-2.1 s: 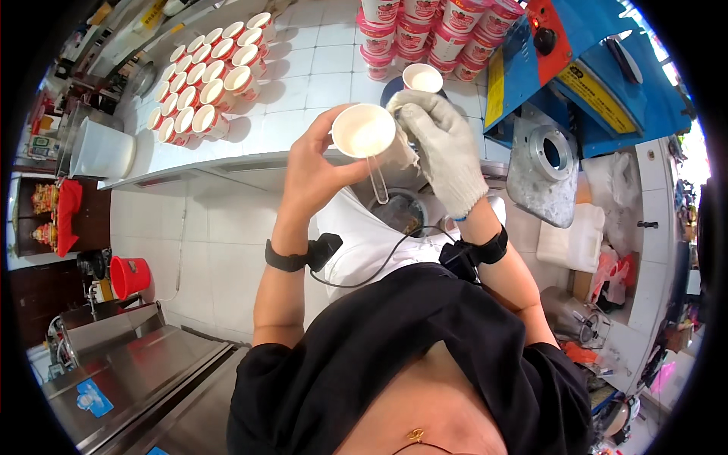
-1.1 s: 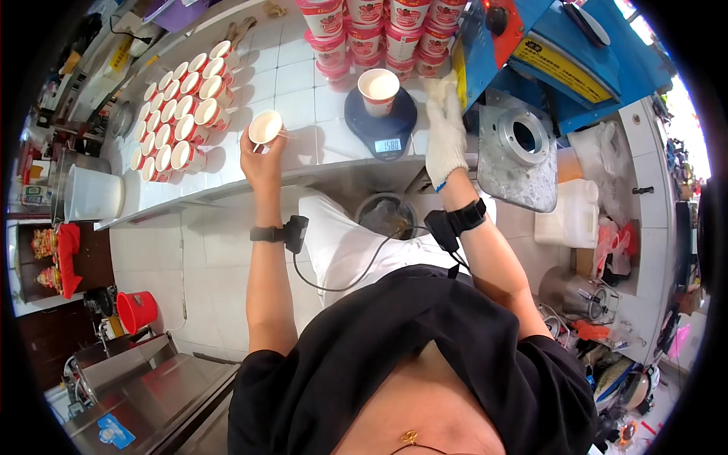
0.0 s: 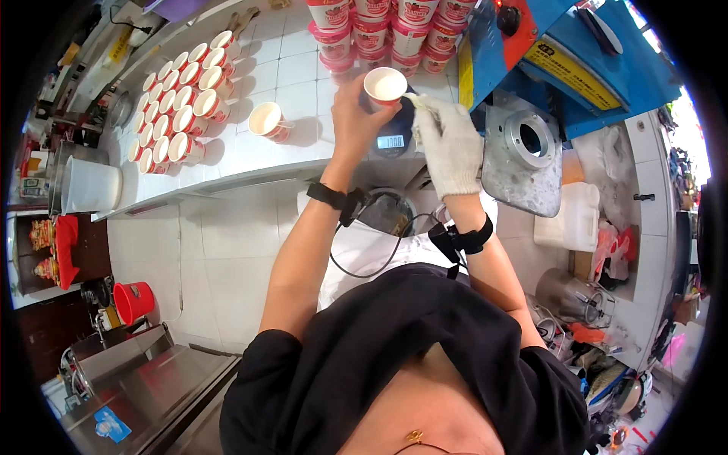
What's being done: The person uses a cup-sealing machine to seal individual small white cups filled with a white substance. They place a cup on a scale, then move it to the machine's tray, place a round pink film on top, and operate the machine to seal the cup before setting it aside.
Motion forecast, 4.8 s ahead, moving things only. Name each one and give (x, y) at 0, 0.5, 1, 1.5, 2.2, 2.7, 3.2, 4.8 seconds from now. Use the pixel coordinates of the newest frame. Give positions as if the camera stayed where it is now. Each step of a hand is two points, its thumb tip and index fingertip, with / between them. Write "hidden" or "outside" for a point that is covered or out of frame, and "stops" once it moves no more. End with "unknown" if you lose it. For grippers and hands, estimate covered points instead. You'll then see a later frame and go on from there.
filled red and white paper cup: (384, 88) (385, 86) (386, 87) (445, 77) (550, 127) (533, 141) (530, 137) hidden
pale yellow wiping cloth: (421, 108) (389, 92) (447, 83) (465, 93) stops
left hand: (396, 107)/(371, 77) (394, 104)/(371, 81) (401, 104)/(372, 79) (454, 109)/(420, 60) (542, 148)/(546, 105) (512, 141)/(538, 120) (588, 35)/(588, 27) (507, 193)/(528, 158)
right hand: (420, 112)/(422, 103) (384, 106)/(387, 98) (427, 102)/(440, 79) (488, 173)/(494, 136) (579, 210)/(583, 191) (579, 209)/(582, 190) (577, 209)/(579, 190) (542, 189)/(551, 172)

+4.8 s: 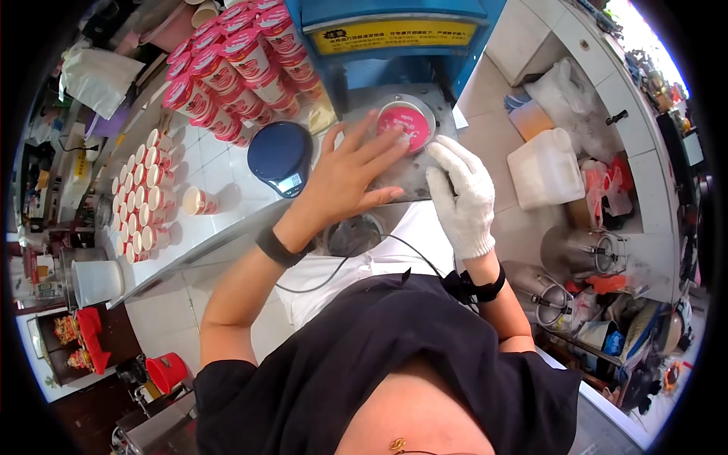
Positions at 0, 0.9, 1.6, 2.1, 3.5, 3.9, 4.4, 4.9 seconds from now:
left hand: (398, 191)/(407, 145) (419, 190)/(414, 136) (417, 186)/(406, 135) (419, 186)/(405, 132) (396, 163)/(370, 121) (397, 163)/(385, 131) stops
right hand: (435, 170)/(434, 148) (436, 169)/(435, 147) (433, 156)/(434, 135) (426, 147)/(429, 126) (416, 149)/(417, 129) (419, 148)/(424, 130) (416, 150)/(420, 130) (436, 141)/(436, 120)

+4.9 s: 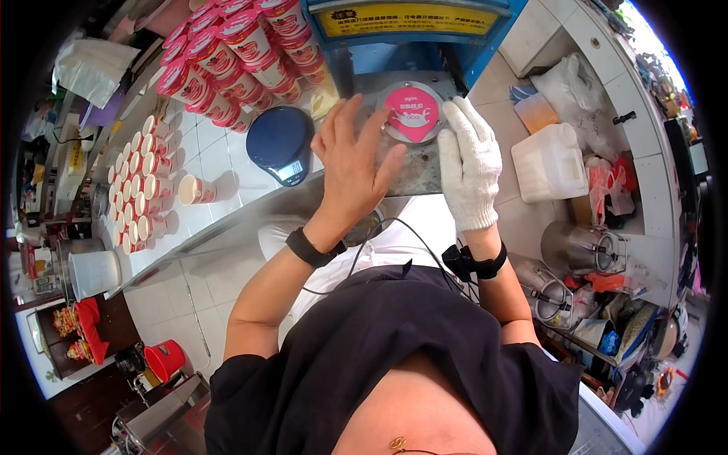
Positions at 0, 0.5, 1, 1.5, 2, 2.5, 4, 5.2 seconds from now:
round pink sealing film: (412, 113) (411, 113) (410, 112) (410, 112) (403, 67) hidden hidden hidden
sliding metal sealer tray: (409, 144) (409, 144) (409, 144) (412, 138) (409, 95) (397, 72) hidden hidden
left hand: (403, 149)/(388, 115) (404, 152)/(393, 120) (402, 151)/(389, 113) (397, 202)/(357, 128) (396, 148)/(329, 79) (387, 100)/(300, 54) unknown
right hand: (447, 132)/(448, 110) (430, 138)/(435, 119) (426, 140)/(435, 116) (444, 198)/(486, 124) (443, 140)/(486, 83) (432, 93)/(453, 63) unknown

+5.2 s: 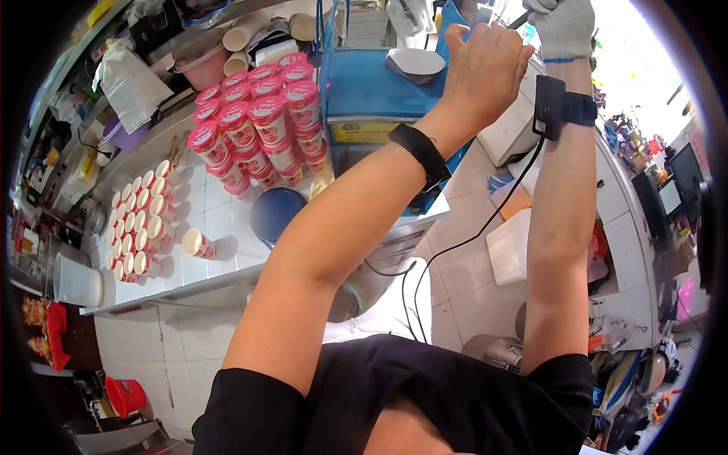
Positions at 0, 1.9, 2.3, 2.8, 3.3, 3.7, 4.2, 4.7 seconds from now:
sealing machine lever: (518, 22) hidden hidden (495, 28) (481, 16) hidden hidden hidden
stack of round sealing films: (415, 63) (415, 63) (426, 62) (406, 67) (400, 63) (433, 101) (315, 258) (295, 263)
left hand: (528, 52)/(515, 55) (322, 51)/(311, 29) (433, 69)/(412, 33) (422, 81)/(400, 57) (430, 71)/(408, 64) (443, 130)/(430, 80) (327, 284)/(318, 234) (307, 288)/(296, 244)

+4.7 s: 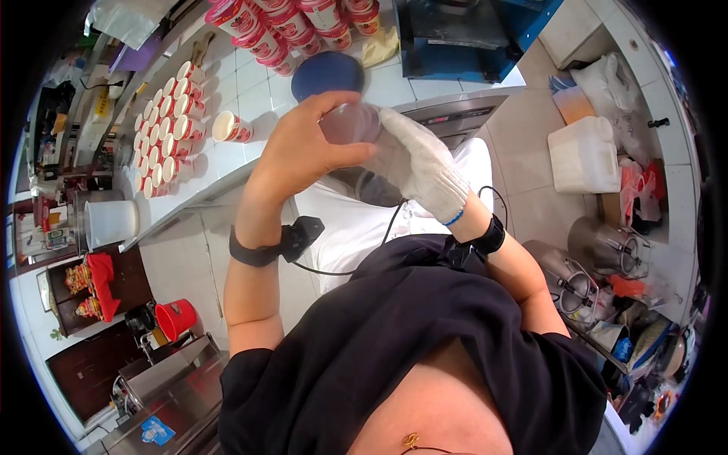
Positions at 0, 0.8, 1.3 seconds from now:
stack of round sealing films: (350, 124) (372, 113) (386, 112)
left hand: (368, 150)/(351, 101) (386, 129)/(372, 92) (391, 109)/(374, 87)
right hand: (388, 114)/(368, 114) (409, 109)/(389, 103) (412, 112)/(407, 101)

